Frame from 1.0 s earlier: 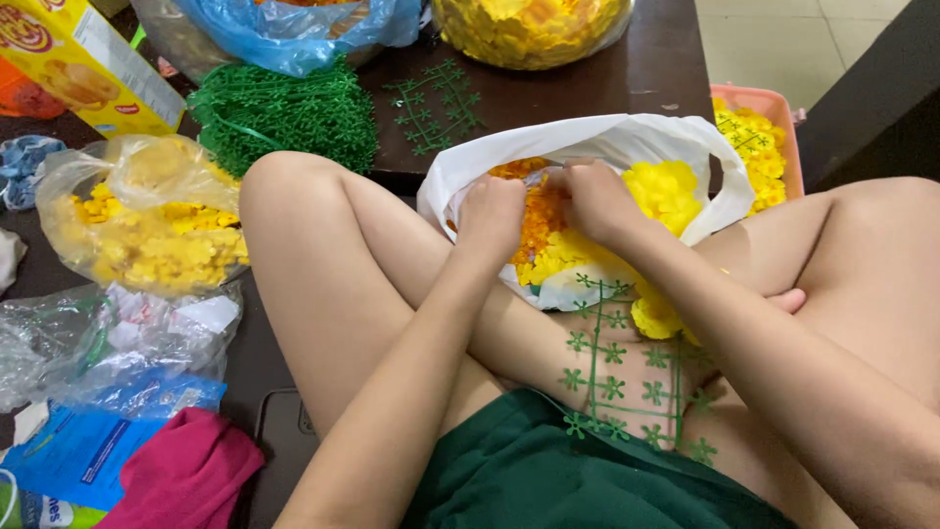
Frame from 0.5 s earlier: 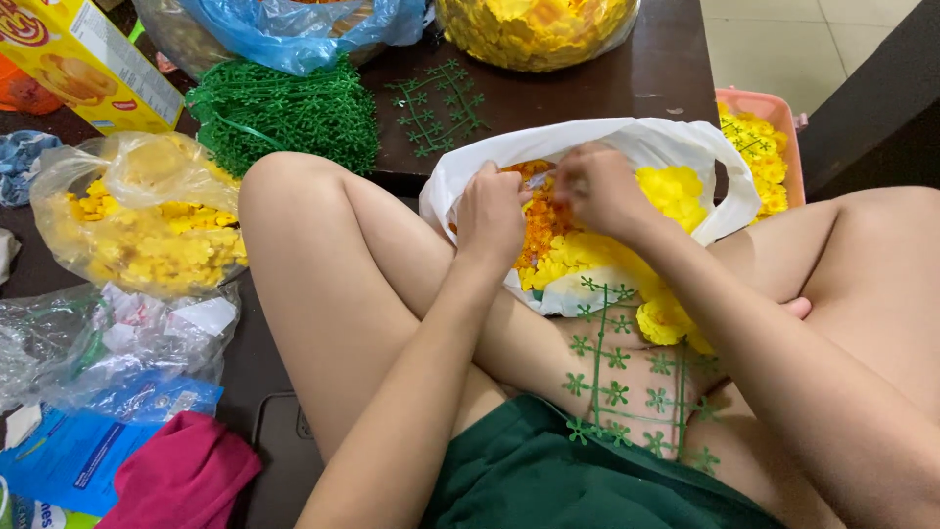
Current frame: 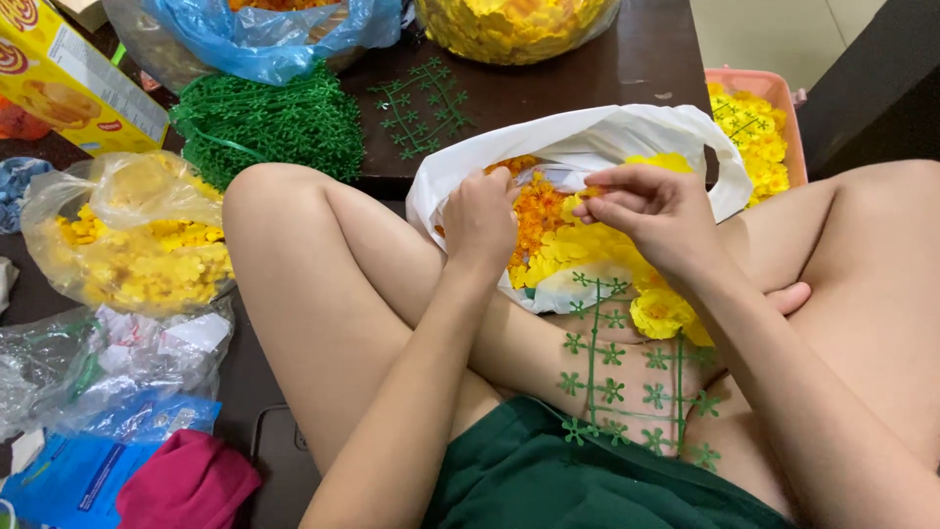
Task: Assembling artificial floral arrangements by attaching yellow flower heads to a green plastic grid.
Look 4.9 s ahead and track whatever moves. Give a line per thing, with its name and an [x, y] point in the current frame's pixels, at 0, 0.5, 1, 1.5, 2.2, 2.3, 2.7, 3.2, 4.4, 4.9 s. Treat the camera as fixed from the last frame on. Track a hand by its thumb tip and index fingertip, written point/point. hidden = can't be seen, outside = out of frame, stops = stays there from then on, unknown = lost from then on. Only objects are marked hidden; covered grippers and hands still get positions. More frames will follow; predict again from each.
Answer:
yellow artificial flower head: [587, 195] [584, 205] [601, 205] [711, 206] [674, 210] [674, 213] [671, 215] [659, 214] [676, 189] [647, 222]
left hand: [512, 187]/[504, 201] [568, 202]/[566, 196] [588, 208]/[592, 209] [626, 194]/[629, 197] [659, 186]/[659, 184] [664, 195]/[662, 190] [659, 205]/[667, 199] [652, 198]/[652, 191] [634, 213]/[626, 199] [605, 230]/[611, 192]
right hand: [590, 208]/[587, 179] [590, 224]/[602, 212] [599, 219]/[614, 212] [704, 221]/[731, 185] [675, 222]/[699, 200] [673, 223]/[697, 200] [673, 223]/[692, 207] [669, 211]/[674, 215] [670, 193]/[698, 169] [665, 217]/[686, 188]

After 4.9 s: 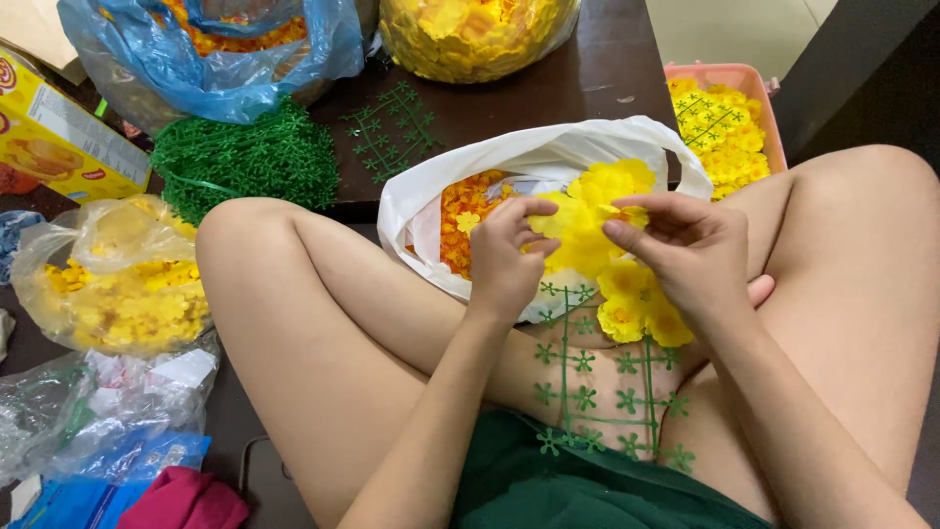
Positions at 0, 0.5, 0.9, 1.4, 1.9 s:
yellow artificial flower head: [590, 232] [573, 243] [579, 234] [609, 243] [679, 321]
left hand: [554, 242]/[555, 205] [563, 208]/[565, 207] [574, 217]/[582, 218] [602, 232]/[609, 227] [646, 392]/[621, 375]
right hand: [602, 227]/[621, 197] [575, 250]/[586, 229] [585, 244]/[597, 233] [600, 245]/[628, 226] [682, 341]/[686, 312]

